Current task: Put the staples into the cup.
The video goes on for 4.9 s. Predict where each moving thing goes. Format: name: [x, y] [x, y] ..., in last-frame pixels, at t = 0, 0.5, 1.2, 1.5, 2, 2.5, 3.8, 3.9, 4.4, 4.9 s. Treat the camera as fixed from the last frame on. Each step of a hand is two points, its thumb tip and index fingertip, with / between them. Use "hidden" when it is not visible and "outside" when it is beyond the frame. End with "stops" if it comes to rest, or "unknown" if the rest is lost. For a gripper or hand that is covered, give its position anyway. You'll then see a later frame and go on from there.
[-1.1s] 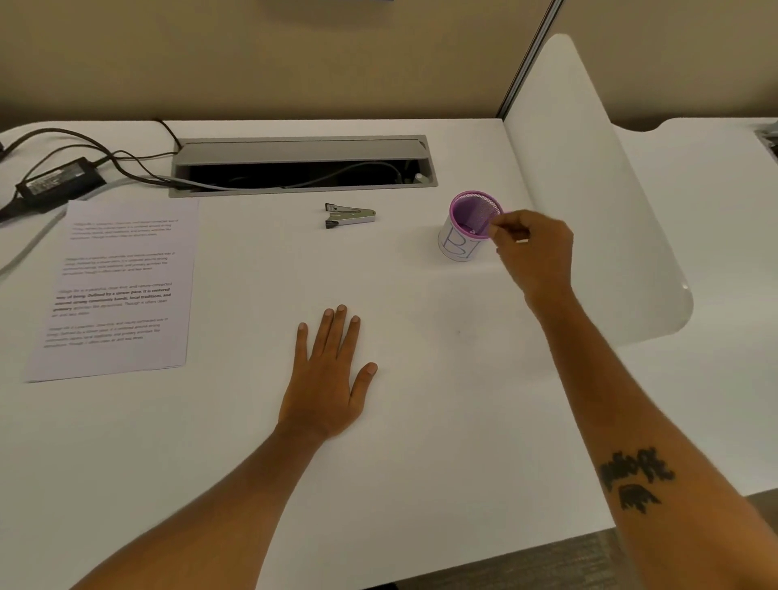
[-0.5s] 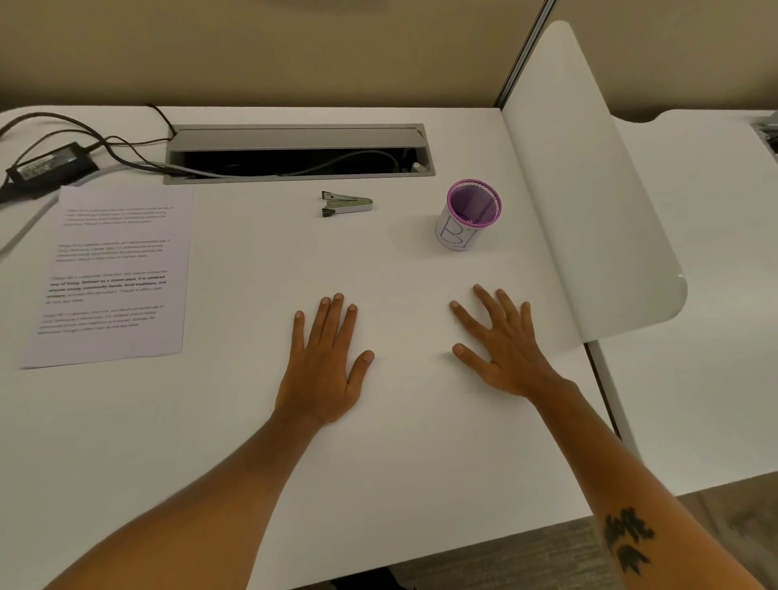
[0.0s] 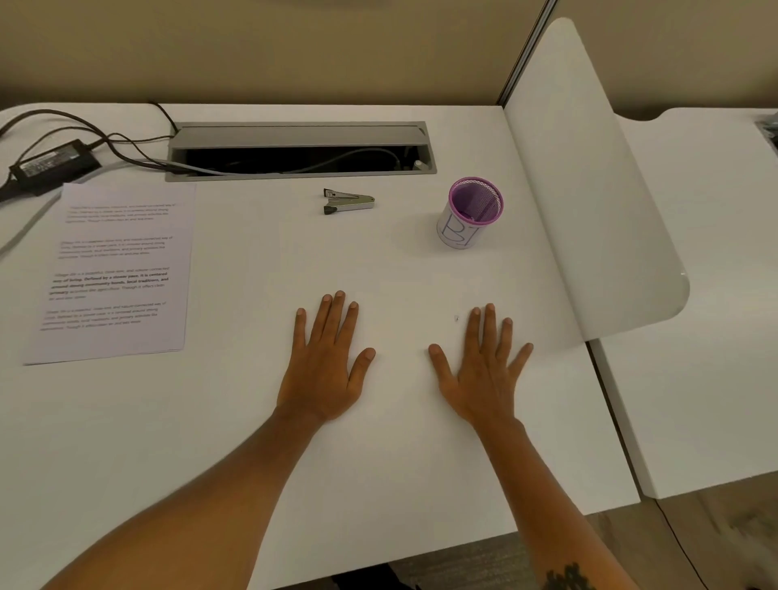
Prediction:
small metal staple: [457, 319] [457, 319] [457, 319] [451, 318] [449, 313] [459, 307] [494, 207] hidden hidden hidden
right hand: [438, 348]/[480, 315] [442, 346]/[470, 310] [453, 321]/[457, 315] [454, 319]/[458, 318] [466, 314]/[461, 317] [480, 316]/[468, 314] [499, 212]/[496, 210] [490, 251]/[491, 245] [429, 341]/[463, 317] [446, 322]/[455, 313]

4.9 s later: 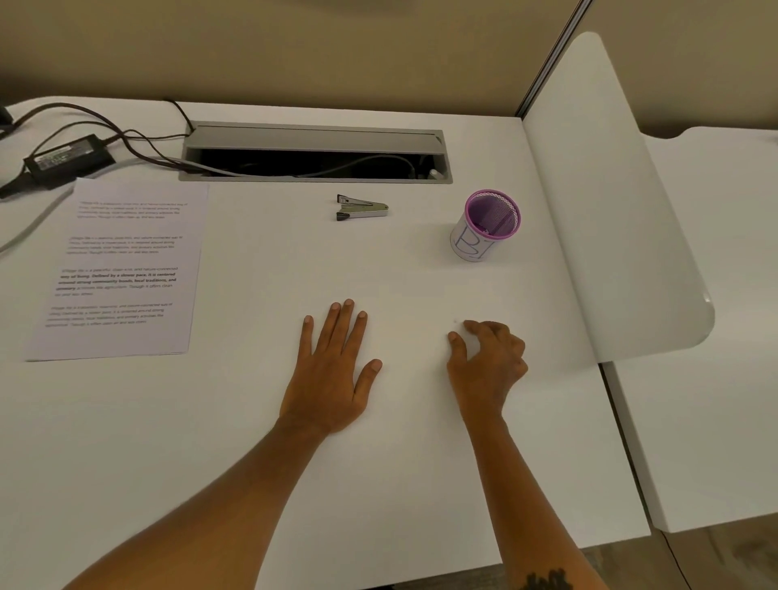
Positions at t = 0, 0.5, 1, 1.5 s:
small metal staple: [456, 321] [453, 319] [449, 318] [484, 266]
right hand: [456, 337]/[465, 328] [459, 320]/[459, 323] [460, 322]/[460, 323] [496, 273]/[489, 278]

